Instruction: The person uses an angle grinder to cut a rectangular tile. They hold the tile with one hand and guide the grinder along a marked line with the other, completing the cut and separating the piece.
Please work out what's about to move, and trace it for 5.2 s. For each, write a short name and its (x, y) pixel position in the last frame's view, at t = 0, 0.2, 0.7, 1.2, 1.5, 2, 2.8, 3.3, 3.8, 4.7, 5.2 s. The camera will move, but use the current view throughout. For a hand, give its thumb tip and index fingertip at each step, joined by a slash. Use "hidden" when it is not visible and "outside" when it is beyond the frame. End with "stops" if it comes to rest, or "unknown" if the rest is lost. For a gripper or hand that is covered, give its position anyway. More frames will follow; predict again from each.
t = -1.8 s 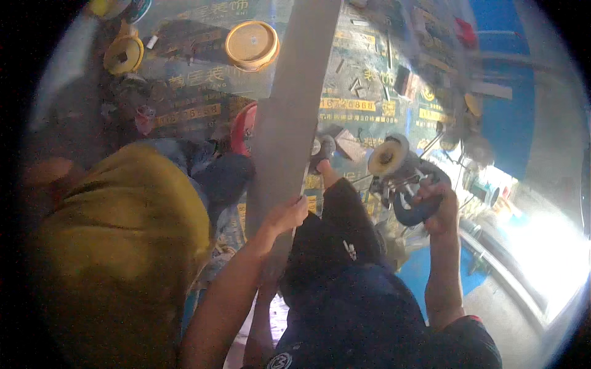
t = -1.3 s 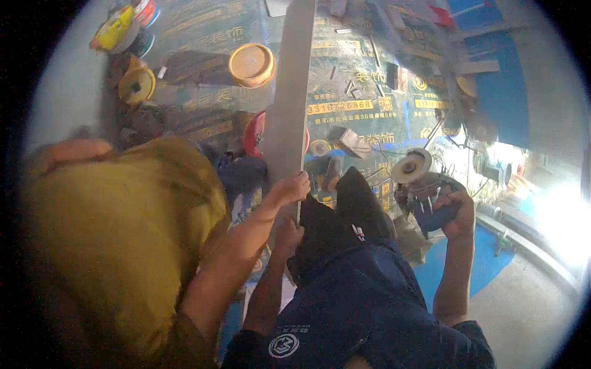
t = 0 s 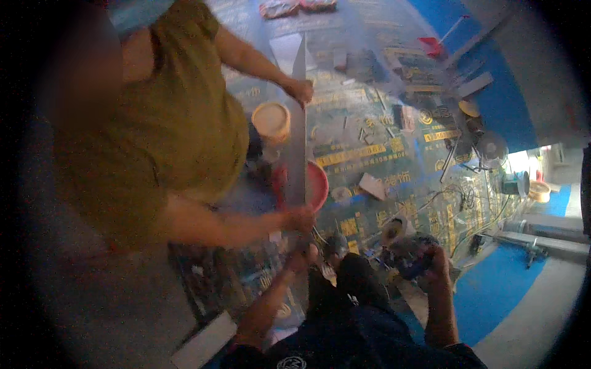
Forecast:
long gray notched tile: (296, 157) (297, 197) (300, 197) (304, 173) (309, 178) (315, 170) (314, 168) (317, 167) stops
gray handheld power grinder: (409, 246) (407, 247) (397, 244) (381, 243) (368, 207) (349, 152) (339, 143) stops
left hand: (314, 253)/(311, 245) (318, 252)/(309, 239) (316, 260)/(305, 238) (323, 260)/(307, 238) (327, 263)/(311, 242) (332, 270)/(316, 250) (329, 268)/(335, 271) (338, 271)/(340, 273) (339, 278)/(339, 276) (343, 277)/(343, 273) (341, 282)/(340, 272)
right hand: (429, 245)/(425, 244) (427, 246)/(425, 243) (416, 243)/(412, 239) (399, 256)/(399, 248) (382, 226)/(384, 215) (356, 168)/(360, 157) (344, 150)/(349, 138) (348, 150)/(351, 139) (349, 156)/(348, 152) stops

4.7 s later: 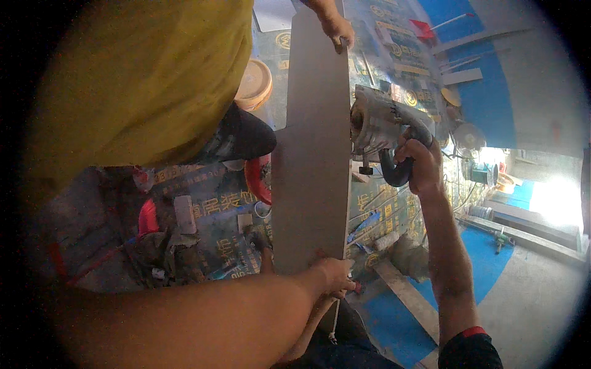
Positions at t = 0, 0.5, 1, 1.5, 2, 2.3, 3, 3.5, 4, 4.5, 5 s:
gray handheld power grinder: (390, 127) (391, 129) (390, 130) (389, 130) (390, 134) (391, 136) (391, 139) (389, 145) (390, 147) (391, 153) (395, 157)
left hand: (350, 280)/(347, 275) (350, 287)/(344, 275) (353, 289)/(345, 271) (350, 286)/(343, 272) (356, 292)/(346, 275) (352, 292)/(344, 273) (353, 290)/(343, 275) (351, 288)/(343, 274) (349, 279)/(346, 276) (339, 296)/(347, 284) (351, 282)/(347, 276)
right hand: (407, 145)/(405, 139) (408, 145)/(405, 139) (407, 148)/(404, 142) (407, 146)/(404, 139) (408, 151)/(406, 144) (409, 153)/(406, 145) (407, 153)/(406, 145) (409, 160)/(405, 151) (410, 164)/(406, 153) (409, 167)/(405, 155) (411, 172)/(407, 160)

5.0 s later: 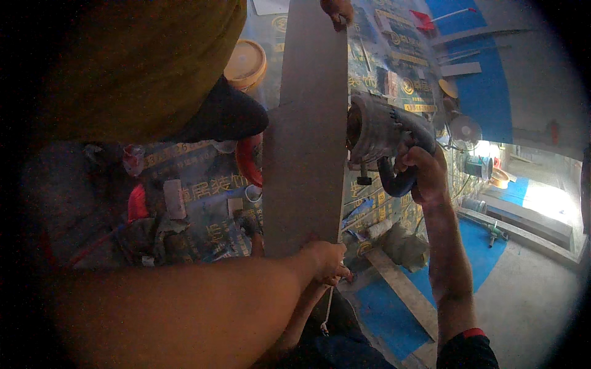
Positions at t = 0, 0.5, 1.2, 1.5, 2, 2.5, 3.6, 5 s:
gray handheld power grinder: (390, 137) (388, 140) (382, 142) (382, 144) (384, 148) (383, 152) (382, 161) (382, 170)
left hand: (341, 268)/(336, 263) (340, 271)/(334, 262) (341, 281)/(333, 263) (344, 280)/(332, 261) (341, 279)/(334, 260) (341, 277)/(330, 259) (331, 276)/(335, 269) (340, 272)/(329, 257)
right hand: (407, 154)/(402, 141) (405, 157)/(400, 148) (405, 164)/(402, 154) (403, 163)/(398, 154) (407, 168)/(403, 160) (404, 173)/(399, 164) (405, 183)/(400, 171) (400, 193)/(398, 179)

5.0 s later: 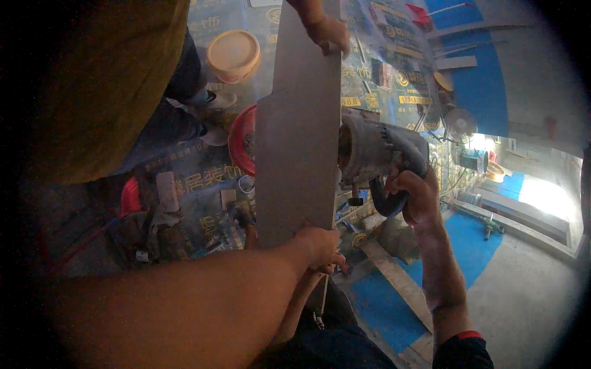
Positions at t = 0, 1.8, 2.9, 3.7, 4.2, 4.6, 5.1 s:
gray handheld power grinder: (381, 156) (382, 174) (379, 175) (377, 176) (377, 177) stops
left hand: (339, 263)/(327, 247) (332, 249)/(304, 221) (332, 248)/(306, 220) (334, 244)/(306, 217) (334, 241)/(307, 215) (332, 240)/(309, 213) (331, 240)/(308, 210)
right hand: (399, 179)/(397, 166) (397, 193)/(391, 167) (391, 199)/(388, 176) (396, 202)/(389, 184) (395, 205)/(388, 186) (394, 204)/(387, 184) (391, 210)/(386, 192)

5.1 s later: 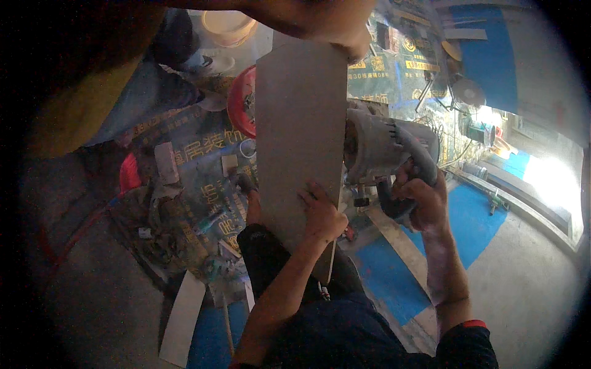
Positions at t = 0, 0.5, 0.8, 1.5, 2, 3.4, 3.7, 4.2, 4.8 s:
gray handheld power grinder: (391, 155) (389, 158) (389, 161) (389, 166) (388, 172) (386, 192) (386, 194) (385, 197) (384, 200)
left hand: (338, 213)/(313, 182) (336, 212)/(312, 181) (340, 213)/(309, 185) (339, 212)/(310, 180) (339, 214)/(310, 182) (342, 235)/(308, 198) stops
right hand: (407, 188)/(401, 167) (407, 190)/(401, 172) (405, 198)/(401, 177) (403, 204)/(401, 185) (403, 209)/(397, 188) (396, 229)/(396, 209) (397, 231)/(396, 214) (395, 232)/(397, 215) (393, 237)/(394, 222)

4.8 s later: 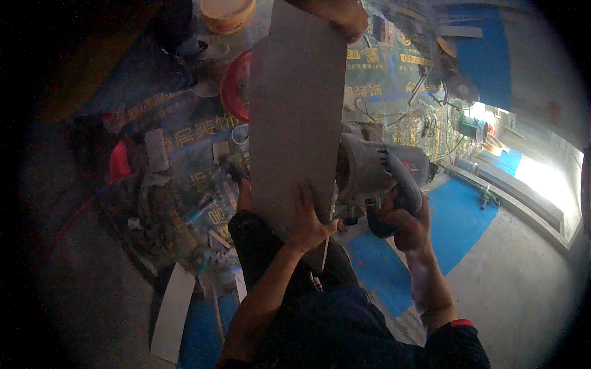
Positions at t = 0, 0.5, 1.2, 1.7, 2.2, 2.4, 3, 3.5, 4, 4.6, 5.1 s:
long gray notched tile: (298, 76) (297, 76) (297, 77) (297, 78) (297, 79) (295, 78) (287, 84) (287, 89) (295, 94) (295, 101) (298, 106)
gray handheld power grinder: (380, 177) (378, 179) (376, 185) (376, 191) (375, 192) (375, 198) (388, 230) (389, 216) (384, 200) (373, 193) (371, 199)
left hand: (338, 223)/(301, 183) (337, 222)/(300, 182) (337, 221)/(300, 179) (337, 223)/(301, 182) (334, 228)/(300, 187) (333, 228)/(301, 189) (284, 226)/(281, 223) (280, 225)/(290, 222) (283, 226)/(293, 218) (279, 223)/(292, 216) (281, 221)/(291, 214)
right hand: (391, 214)/(391, 200) (390, 218)/(389, 201) (388, 223)/(384, 201) (385, 230)/(386, 214) (384, 233)/(381, 217) (389, 237)/(387, 214) (414, 253)/(413, 240) (417, 242)/(413, 228) (396, 233)/(396, 198) (388, 227)/(386, 202) (389, 233)/(386, 207)

